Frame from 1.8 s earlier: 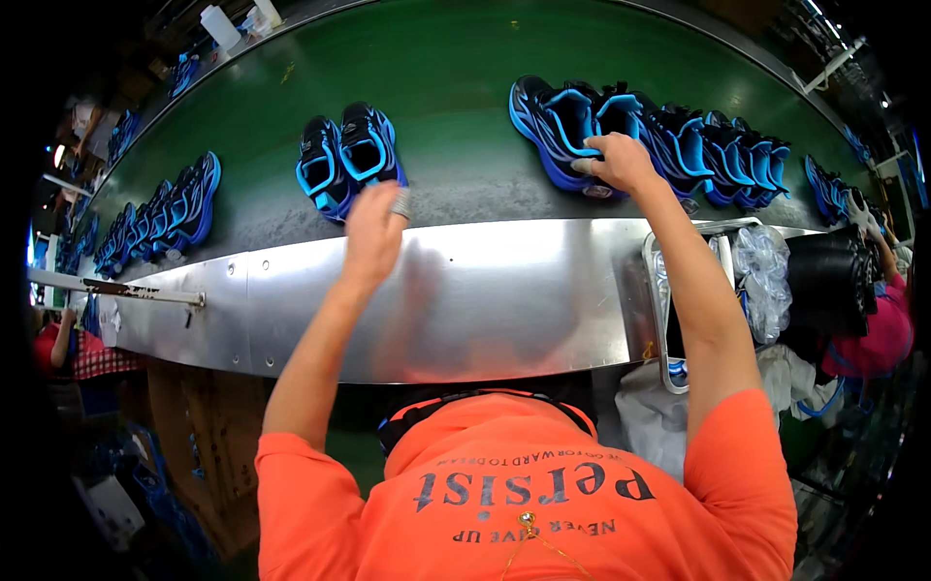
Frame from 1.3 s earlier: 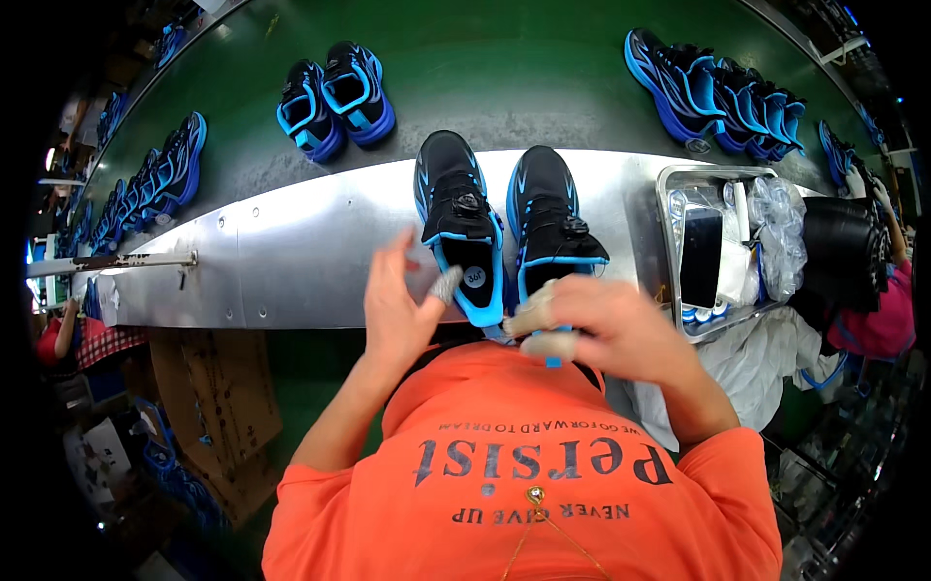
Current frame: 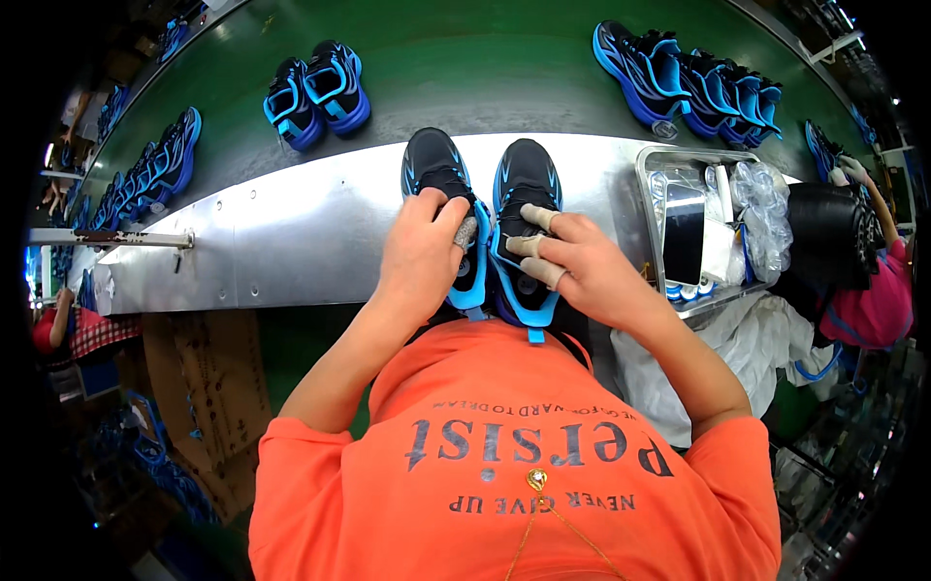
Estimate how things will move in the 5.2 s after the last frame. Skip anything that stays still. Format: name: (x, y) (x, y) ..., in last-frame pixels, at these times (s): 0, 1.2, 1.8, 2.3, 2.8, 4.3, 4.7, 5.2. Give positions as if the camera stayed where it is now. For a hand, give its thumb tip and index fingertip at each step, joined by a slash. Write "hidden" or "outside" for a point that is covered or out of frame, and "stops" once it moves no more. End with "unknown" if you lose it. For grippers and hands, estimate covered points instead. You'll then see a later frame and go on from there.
black and blue sneaker: (445, 215) (456, 215) (462, 214) (467, 215) (471, 210) (491, 197) stops
black and blue sneaker: (527, 228) (536, 217) (545, 219) (555, 219) (561, 216) (569, 208) (571, 207) (582, 207)
left hand: (448, 234)/(460, 205) (459, 224)/(473, 196) (454, 244)/(476, 199) (474, 221)/(482, 201) (475, 227)/(489, 199) (560, 272)/(572, 263) (562, 274)/(575, 264) (567, 280)/(576, 278)
right hand: (531, 275)/(521, 245) (553, 263)/(541, 233) (561, 259)/(549, 227) (561, 258)/(554, 224) (561, 251)/(555, 223) (568, 255)/(557, 222) (563, 260)/(551, 229) (584, 231)/(580, 206)

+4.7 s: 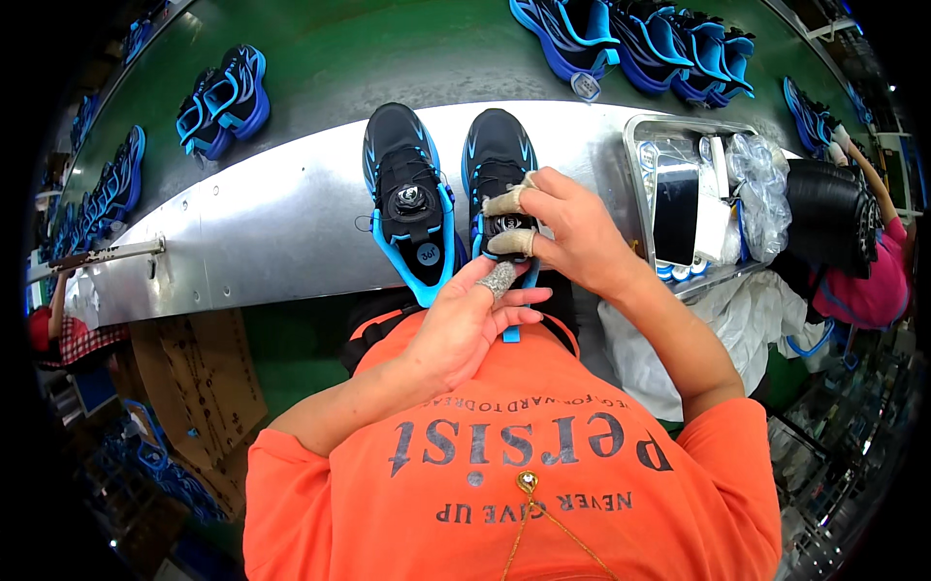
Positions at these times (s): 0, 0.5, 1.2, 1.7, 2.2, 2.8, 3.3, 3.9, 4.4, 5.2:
black and blue sneaker: (407, 199) (407, 199) (407, 199) (407, 199) (407, 199) (440, 194) (443, 193) (447, 191) stops
black and blue sneaker: (500, 205) (503, 206) (502, 209) (512, 208) (516, 204) (515, 205) (520, 205) (525, 204) (529, 204) (532, 198)
left hand: (507, 271)/(525, 256) (510, 282)/(525, 274) (501, 249)/(504, 211) (510, 303)/(514, 287) (506, 298)/(516, 285) (452, 224)/(463, 183) (461, 220)/(465, 177) (468, 217)/(467, 177) (441, 223)/(460, 195) (458, 243)/(481, 238)
right hand: (509, 255)/(493, 219) (536, 217)/(531, 187) (511, 261)/(510, 187) (521, 243)/(513, 204) (528, 241)/(514, 198) (531, 196)/(521, 172) (528, 192)/(515, 174) (524, 187)/(515, 173) (509, 192)/(488, 167) (473, 216)/(454, 182)

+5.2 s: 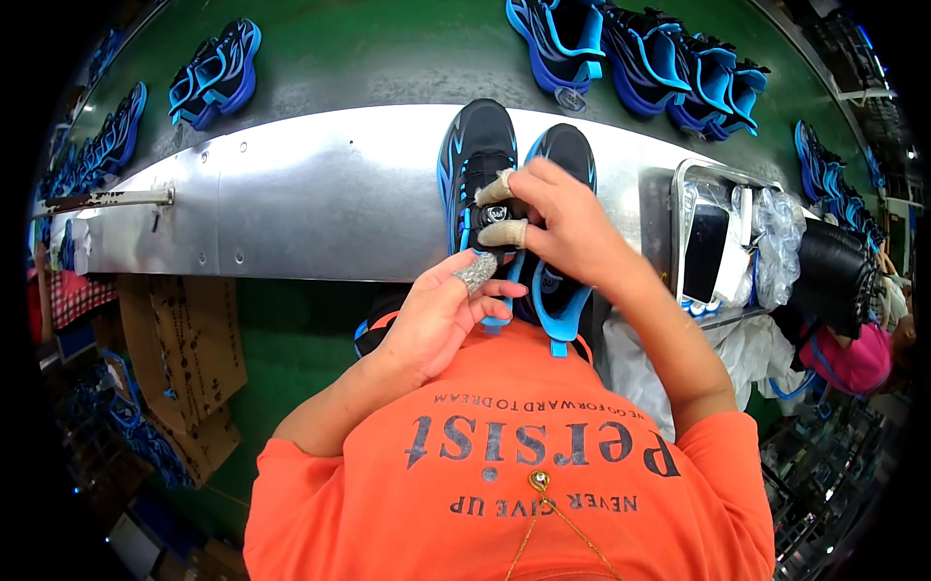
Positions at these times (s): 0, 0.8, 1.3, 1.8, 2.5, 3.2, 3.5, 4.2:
black and blue sneaker: (482, 200) (489, 204) (494, 206) (496, 203) (501, 199) (355, 30) stops
black and blue sneaker: (560, 225) (560, 225) (560, 225) (560, 225) (560, 225) (429, 43) (437, 24) (437, 24)
black and blue sneaker: (559, 41) (559, 41) (559, 41) (559, 41) (559, 41) (559, 41) (510, 30) (492, 201)
black and blue sneaker: (643, 62) (643, 62) (643, 62) (643, 62) (643, 62) (643, 62) (592, 58) (563, 204)
left hand: (482, 261)/(504, 258) (484, 228)/(469, 210) (486, 232)/(488, 200) (492, 302)/(503, 286) (515, 305)/(524, 283) (413, 40)/(393, 52) (543, 76)/(531, 55) (493, 217)/(495, 181)
right hand: (502, 234)/(488, 195) (496, 259)/(487, 176) (502, 248)/(494, 177) (500, 231)/(494, 197) (503, 233)/(490, 203) (628, 101)/(635, 70) (609, 98)/(616, 90) (605, 226)/(605, 176)

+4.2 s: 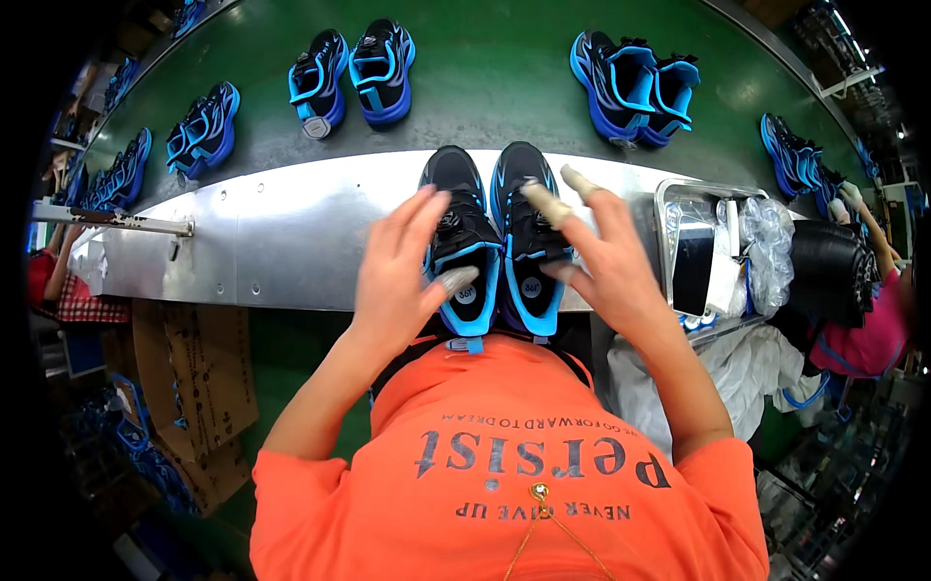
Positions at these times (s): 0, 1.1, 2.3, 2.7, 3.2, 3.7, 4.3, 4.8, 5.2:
black and blue sneaker: (460, 240) (474, 237) (484, 236) (496, 238) (504, 237) (511, 236) (522, 231) (526, 229) (529, 230)
black and blue sneaker: (529, 237) (541, 239) (551, 241) (557, 242) (562, 241) stops
left hand: (446, 254)/(439, 218) (470, 268)/(499, 240) (486, 280)/(501, 248) (479, 283)/(501, 245) (474, 271)/(506, 231) (494, 255)/(503, 233) (499, 255)/(509, 219) (489, 249)/(497, 214) (488, 255)/(500, 219)
right hand: (564, 253)/(551, 199) (552, 271)/(537, 235) (562, 257)/(551, 227) (563, 266)/(555, 231) (555, 278)/(547, 233) (565, 255)/(566, 232) (565, 256)/(560, 229) (564, 264)/(553, 235) (566, 257)/(563, 231)

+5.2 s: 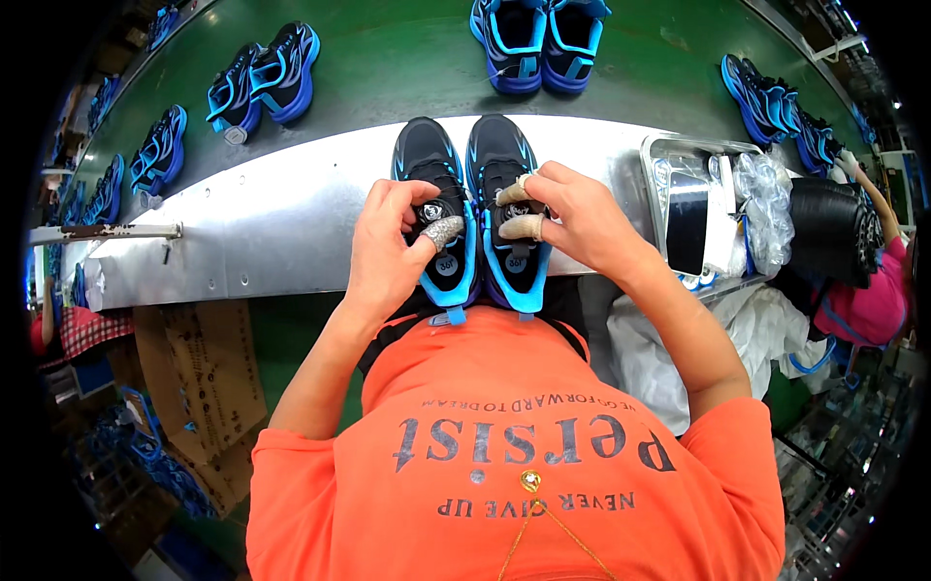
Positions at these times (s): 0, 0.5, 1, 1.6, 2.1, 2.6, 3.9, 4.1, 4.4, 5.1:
black and blue sneaker: (435, 212) (434, 206) (436, 209) (433, 209) (431, 207) (436, 207) (439, 205) (440, 204) (444, 204) (456, 196)
left hand: (428, 234)/(436, 194) (430, 233)/(437, 193) (443, 232)/(452, 188) (440, 233)/(448, 196) (413, 248)/(433, 242) (410, 233)/(421, 229) (429, 241)/(424, 216) (439, 272)/(444, 269) (442, 272)/(453, 260) (517, 264)/(499, 260)
right hand: (513, 228)/(509, 200) (511, 243)/(501, 213) (533, 214)/(527, 190) (522, 204)/(513, 189) (446, 226)/(434, 196) (452, 224)/(445, 185) (467, 229)/(440, 179) (456, 229)/(428, 200) (461, 223)/(448, 195) (522, 220)/(524, 193)

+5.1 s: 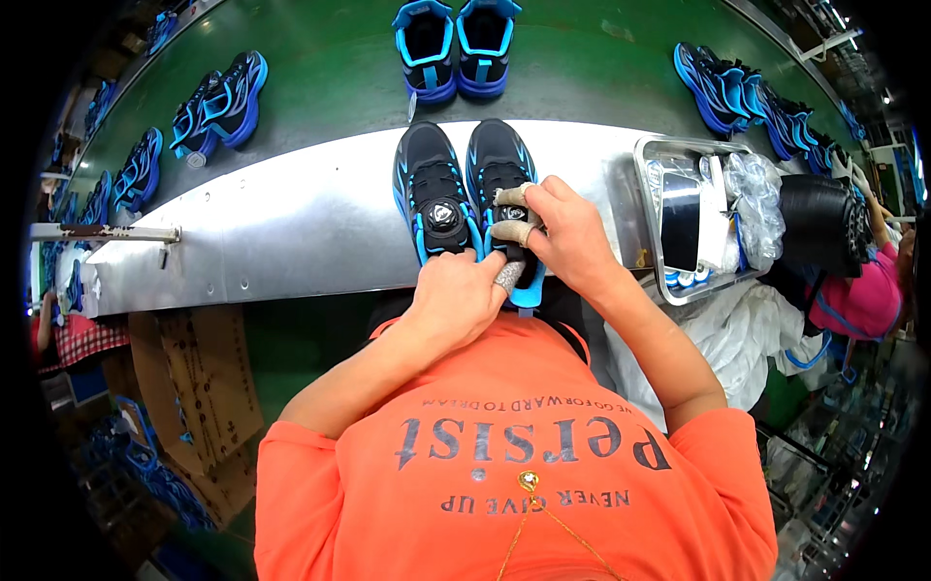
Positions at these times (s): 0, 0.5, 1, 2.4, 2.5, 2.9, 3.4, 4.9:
black and blue sneaker: (436, 208) (301, 60) (152, 115) stops
black and blue sneaker: (505, 211) (355, 92) (189, 93) stops
black and blue sneaker: (426, 51) (426, 51) (404, 23) (410, 201) (412, 193) (417, 190) (427, 187) (465, 178)
black and blue sneaker: (486, 46) (486, 46) (459, 39) (482, 197) (490, 192) (501, 189) (506, 187) (539, 187)
left hand: (503, 275)/(485, 272) (342, 84)/(326, 102) (429, 56)/(418, 46) (448, 230)/(458, 201) (441, 233)/(455, 205) (425, 231)/(443, 204) (425, 238)/(449, 208) (454, 203)/(456, 189)
right hand: (507, 230)/(508, 202) (539, 128)/(538, 117) (480, 89)/(482, 60) (510, 214)/(485, 176) (507, 221)/(486, 179) (501, 211)/(494, 176) (508, 238)/(488, 213) (513, 211)/(504, 186)

